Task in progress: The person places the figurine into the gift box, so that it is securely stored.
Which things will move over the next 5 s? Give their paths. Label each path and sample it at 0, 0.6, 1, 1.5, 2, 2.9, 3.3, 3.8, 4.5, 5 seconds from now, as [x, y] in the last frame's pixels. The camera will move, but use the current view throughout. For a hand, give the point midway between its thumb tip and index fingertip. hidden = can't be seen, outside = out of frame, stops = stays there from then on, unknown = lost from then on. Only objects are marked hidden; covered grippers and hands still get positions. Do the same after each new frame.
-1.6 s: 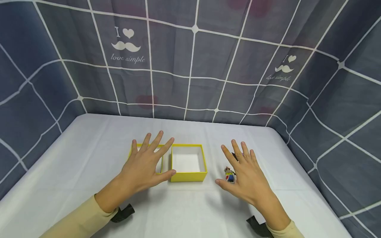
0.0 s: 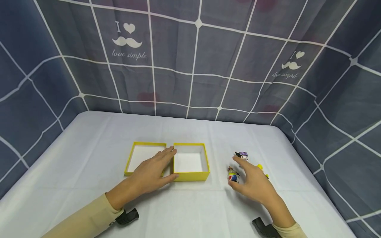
small multicolored figurine with blue and red base: [233, 175] [233, 176] [231, 176] [229, 174] [225, 169] [210, 159] [197, 158] [184, 161] [179, 165] [178, 168]
right hand: [231, 171] [231, 178] [229, 178] [227, 175] [224, 170] [208, 160] [194, 160] [181, 164] [176, 167] [176, 170]

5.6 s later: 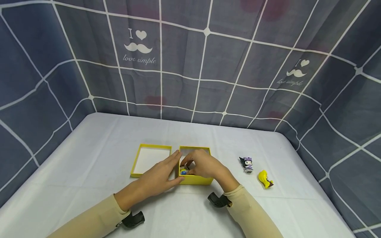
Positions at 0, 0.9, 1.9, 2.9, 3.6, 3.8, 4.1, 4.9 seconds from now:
black and purple Kuromi figurine: [247, 165] [247, 165] [247, 165] [248, 164] [246, 164] [245, 164] [242, 162] [227, 158]
right hand: [182, 172] [203, 161] [237, 160] [250, 165] [246, 165] [245, 165] [242, 164] [226, 159]

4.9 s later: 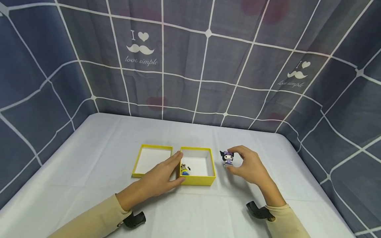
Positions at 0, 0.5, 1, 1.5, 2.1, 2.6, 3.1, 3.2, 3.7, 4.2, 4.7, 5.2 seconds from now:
black and purple Kuromi figurine: [227, 158] [220, 154] [208, 157] [200, 159] [197, 161] [194, 162] stops
right hand: [227, 160] [218, 156] [207, 159] [198, 163] [194, 164] [191, 165] [189, 166] [189, 167] [190, 167] [192, 166] [213, 164] [244, 168]

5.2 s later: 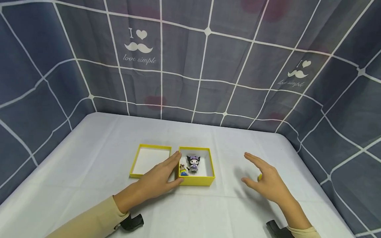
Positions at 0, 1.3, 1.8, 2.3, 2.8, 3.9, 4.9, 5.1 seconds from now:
yellow-haired doll figurine: [260, 178] [265, 181] [259, 180] [248, 177] [236, 172] [210, 167] [204, 166] [204, 166]
right hand: [244, 169] [265, 182] [258, 182] [247, 179] [235, 173] [208, 168] [202, 168] [200, 169]

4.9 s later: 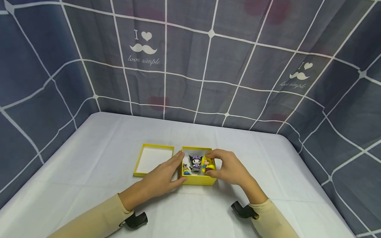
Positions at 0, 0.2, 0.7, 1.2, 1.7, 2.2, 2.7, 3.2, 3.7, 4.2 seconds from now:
left hand: [184, 167] [184, 167] [184, 167] [184, 167] [184, 167] [184, 167] [184, 166] [173, 153] [153, 147] [144, 152]
right hand: [205, 167] [203, 168] [202, 171] [203, 172] [202, 172] [205, 165] [204, 157] [189, 157] [171, 155] [159, 163]

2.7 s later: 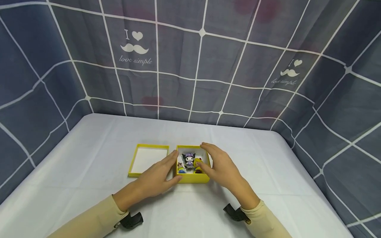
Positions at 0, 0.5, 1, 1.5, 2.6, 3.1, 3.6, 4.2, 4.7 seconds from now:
yellow gift box lid with white interior: [148, 160] [148, 160] [148, 160] [151, 160] [149, 154] [159, 141] [180, 136] [194, 138] [196, 138]
left hand: [178, 165] [167, 152] [146, 147] [137, 152] [134, 147] [144, 136] [164, 133] [177, 136] [178, 138]
right hand: [198, 155] [182, 156] [164, 154] [152, 163] [156, 159] [173, 149] [196, 145] [208, 145] [214, 146]

